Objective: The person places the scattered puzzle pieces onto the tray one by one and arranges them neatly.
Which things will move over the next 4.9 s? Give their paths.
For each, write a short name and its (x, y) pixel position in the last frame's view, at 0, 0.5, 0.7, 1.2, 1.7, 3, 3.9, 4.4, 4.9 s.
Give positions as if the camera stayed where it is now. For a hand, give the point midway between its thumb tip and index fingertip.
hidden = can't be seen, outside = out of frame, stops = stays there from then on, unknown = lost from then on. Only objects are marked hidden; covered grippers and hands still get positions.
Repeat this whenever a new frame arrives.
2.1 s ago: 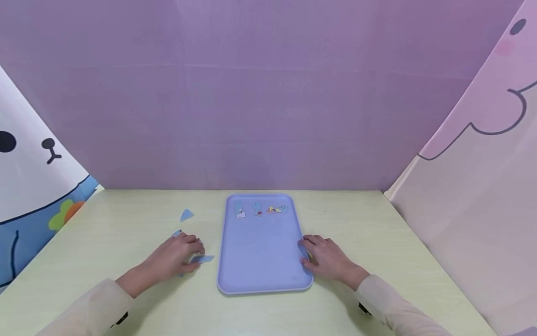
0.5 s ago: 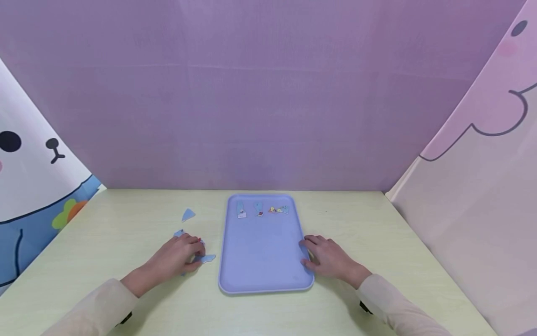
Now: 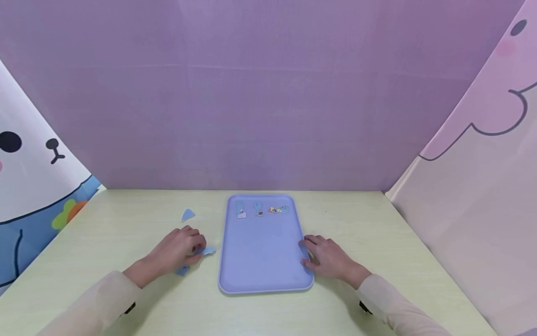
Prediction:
elongated light blue puzzle piece: (207, 251) (211, 236) (217, 232) (232, 228) (240, 226) stops
left hand: (200, 253) (206, 237) (213, 234) (227, 231) (235, 227) (233, 228) (207, 237) (197, 245) (198, 247)

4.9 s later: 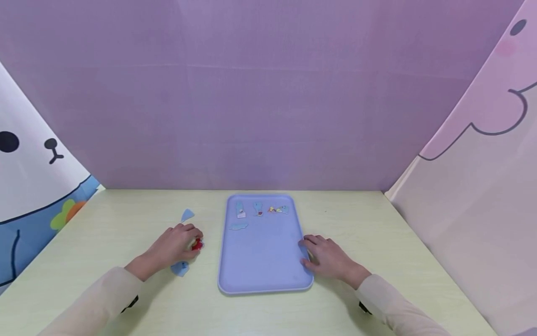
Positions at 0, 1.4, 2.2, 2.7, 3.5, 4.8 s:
red puzzle piece: (197, 245) (200, 240) (226, 230) (241, 228) (257, 228) (257, 225)
left hand: (197, 247) (203, 242) (229, 233) (242, 232) (259, 230) (259, 226)

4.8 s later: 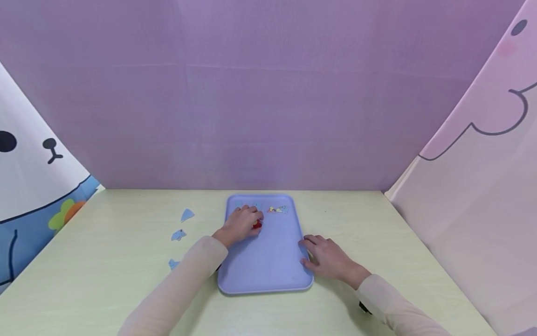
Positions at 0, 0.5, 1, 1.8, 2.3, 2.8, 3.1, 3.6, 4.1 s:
left hand: (259, 226) (255, 229) (240, 234) (210, 249) (189, 262) (182, 271) stops

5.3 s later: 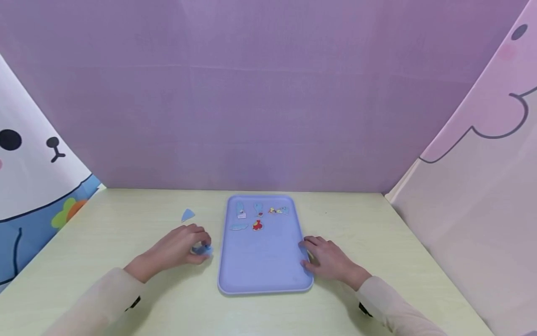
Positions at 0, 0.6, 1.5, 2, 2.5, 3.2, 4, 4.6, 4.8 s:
wide blue puzzle piece with dark mark: (203, 250) (227, 237) (258, 225) (269, 218) (275, 215) (281, 219) stops
left hand: (206, 252) (232, 241) (261, 229) (272, 221) (278, 218) (283, 220) stops

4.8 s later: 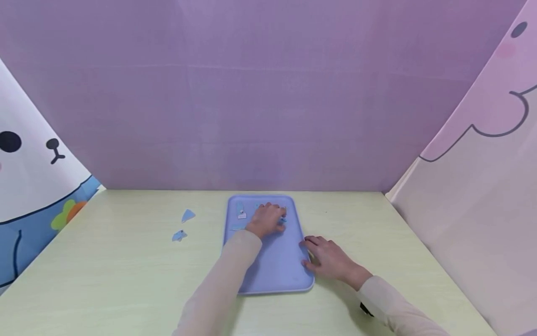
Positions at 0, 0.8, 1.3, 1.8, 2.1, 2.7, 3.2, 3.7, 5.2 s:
left hand: (283, 223) (265, 223) (246, 226) (231, 226) (223, 229) (202, 238) (187, 239) (180, 237) (183, 235)

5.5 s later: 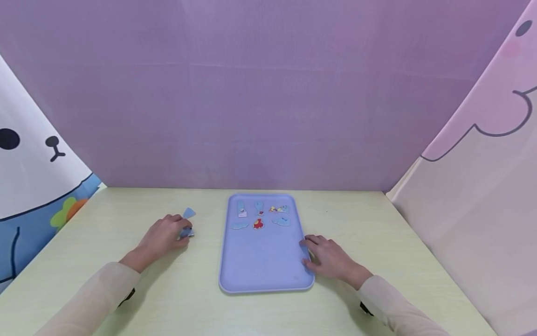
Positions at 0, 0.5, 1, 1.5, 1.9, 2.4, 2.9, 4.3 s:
notched blue puzzle piece with dark tip: (186, 232) (200, 233) (216, 236) (230, 239) (236, 241) stops
left hand: (187, 234) (200, 235) (217, 237) (231, 241) (238, 244) (240, 245) (240, 245) (208, 223)

